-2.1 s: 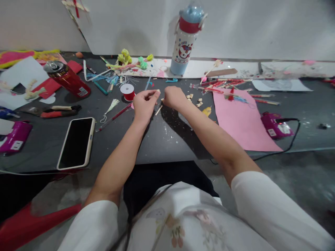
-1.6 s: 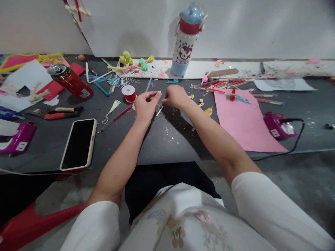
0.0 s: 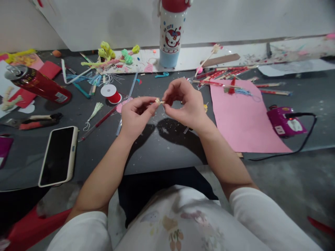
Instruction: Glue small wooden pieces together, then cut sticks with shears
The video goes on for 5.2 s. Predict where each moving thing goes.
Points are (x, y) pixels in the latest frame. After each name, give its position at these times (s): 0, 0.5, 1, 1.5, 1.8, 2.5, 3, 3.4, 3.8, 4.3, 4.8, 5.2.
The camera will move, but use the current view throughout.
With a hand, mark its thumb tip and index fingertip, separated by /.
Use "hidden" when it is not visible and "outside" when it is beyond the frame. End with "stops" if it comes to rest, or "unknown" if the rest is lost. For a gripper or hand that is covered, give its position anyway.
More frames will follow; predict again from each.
left hand: (160, 103)/(157, 100) (159, 101)/(156, 99) (162, 103)/(158, 101) (161, 105)/(157, 101) (161, 106)/(156, 102) (159, 104)/(156, 101) (160, 105)/(155, 103) (161, 107)/(156, 104) (161, 101)/(156, 107) (165, 109)/(158, 106) (162, 110)/(162, 103) (159, 105)/(159, 102)
right hand: (160, 106)/(165, 95) (158, 108)/(169, 96) (160, 108)/(172, 94) (161, 107)/(175, 95) (162, 106)/(174, 96) (162, 107)/(175, 94) (159, 108)/(177, 96) (159, 108)/(177, 98) (160, 101)/(174, 93) (162, 111)/(170, 96) (160, 112)/(169, 100) (159, 109)/(161, 102)

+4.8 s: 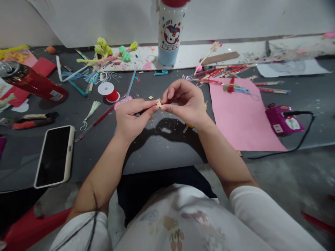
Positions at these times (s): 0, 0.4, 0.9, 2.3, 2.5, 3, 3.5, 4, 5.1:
small wooden block assembly: (159, 104) (158, 103) (158, 103) (158, 103) (157, 103) (157, 105) (156, 102) (142, 92) (156, 102)
yellow hot glue gun: (204, 107) (204, 107) (204, 107) (204, 107) (204, 107) (204, 107) (204, 107) (204, 107) (201, 126)
left hand: (161, 109)/(161, 102) (158, 104)/(158, 100) (161, 109)/(159, 102) (162, 110)/(160, 102) (162, 111)/(160, 102) (163, 112)/(160, 105) (161, 107)/(157, 99) (147, 95)/(141, 93) (159, 108)/(156, 102)
right hand: (159, 111)/(168, 98) (158, 108)/(160, 100) (158, 110)/(162, 102) (159, 105)/(160, 102) (159, 104)/(159, 103) (157, 106)/(159, 105) (159, 103)/(157, 99) (165, 98)/(161, 100) (203, 119)/(206, 116)

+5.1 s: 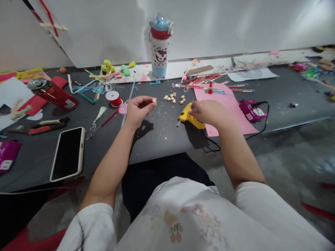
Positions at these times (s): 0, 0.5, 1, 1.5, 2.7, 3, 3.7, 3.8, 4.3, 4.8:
small wooden block assembly: (154, 100) (157, 103) (155, 102) (153, 100) (145, 94) stops
yellow hot glue gun: (189, 115) (188, 113) (195, 104) (194, 85) (177, 86) (176, 89) stops
left hand: (157, 104)/(154, 101) (160, 108)/(157, 104) (158, 107)/(155, 103) (156, 104)/(153, 101) (149, 95)/(146, 96) (150, 96)/(146, 95) stops
right hand: (191, 112)/(194, 111) (189, 122)/(197, 117) (198, 112)/(201, 111) (189, 93)/(189, 96) (178, 95)/(173, 104) (177, 98)/(171, 107) (177, 98)/(173, 109) stops

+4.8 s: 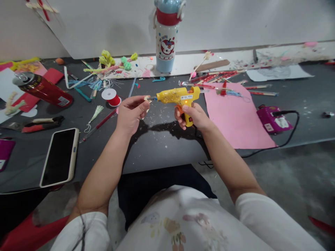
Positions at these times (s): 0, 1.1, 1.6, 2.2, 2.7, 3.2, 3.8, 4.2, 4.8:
small wooden block assembly: (147, 98) (146, 97) (145, 97) (145, 97) (144, 96) (145, 97) (143, 96) (140, 95) (138, 94)
yellow hot glue gun: (181, 98) (180, 99) (180, 99) (180, 99) (189, 95) (207, 99) (210, 123) (205, 115) (205, 115)
left hand: (150, 102)/(146, 98) (150, 100)/(146, 98) (149, 99)/(145, 98) (149, 99)/(144, 97) (149, 98)/(144, 96) (149, 99)/(145, 96) (148, 98)/(144, 96) (145, 96)/(141, 95) (144, 95)/(141, 94)
right hand: (182, 105)/(178, 116) (182, 105)/(178, 116) (182, 106)/(178, 116) (181, 106)/(176, 115) (187, 101)/(179, 104) (201, 106)/(206, 101) (208, 113)/(214, 109) (160, 99)/(158, 100) (152, 100)/(150, 101)

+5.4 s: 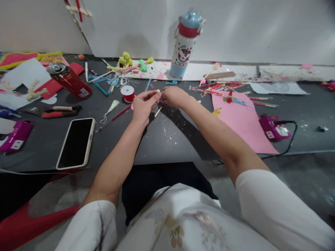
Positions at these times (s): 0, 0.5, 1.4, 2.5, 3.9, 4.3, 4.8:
small wooden block assembly: (158, 91) (158, 91) (163, 93) (171, 100) (173, 102) stops
small wooden piece: hidden hidden (180, 93) (177, 102) stops
left hand: (163, 92)/(159, 92) (163, 92)/(159, 92) (168, 95)/(163, 94) (175, 104)/(171, 99) (177, 107)/(173, 102) stops
right hand: (165, 100)/(163, 101) (163, 99)/(162, 101) (179, 94)/(176, 92) (177, 103)/(176, 97) (178, 105)/(183, 100) stops

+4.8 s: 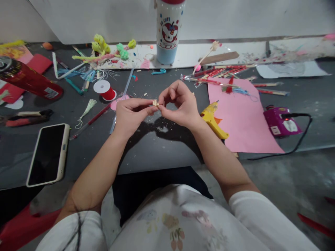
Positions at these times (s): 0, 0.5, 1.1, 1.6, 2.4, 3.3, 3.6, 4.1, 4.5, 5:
small wooden block assembly: (154, 102) (154, 102) (155, 103) (153, 101) (156, 104) (156, 104) (154, 102) (149, 97) (155, 101) (157, 107)
small wooden piece: (157, 105) (157, 103) (156, 104) (154, 102) (157, 104) (157, 104) (156, 102) (151, 98) (156, 102) (159, 107)
left hand: (160, 107)/(155, 101) (159, 107)/(154, 101) (157, 108)/(154, 102) (157, 101)/(153, 103) (157, 107)/(157, 102) (160, 104)/(158, 105) (156, 101)/(156, 105) (151, 97)/(151, 102) (158, 105)/(155, 101) (159, 111)/(159, 106)
right hand: (154, 109)/(164, 98) (156, 107)/(168, 99) (156, 107)/(170, 100) (157, 99)/(159, 96) (156, 109)/(154, 101) (173, 80)/(172, 90) (194, 67)/(187, 84) (157, 106)/(159, 107) (157, 105)/(157, 100) (158, 110)/(159, 105)

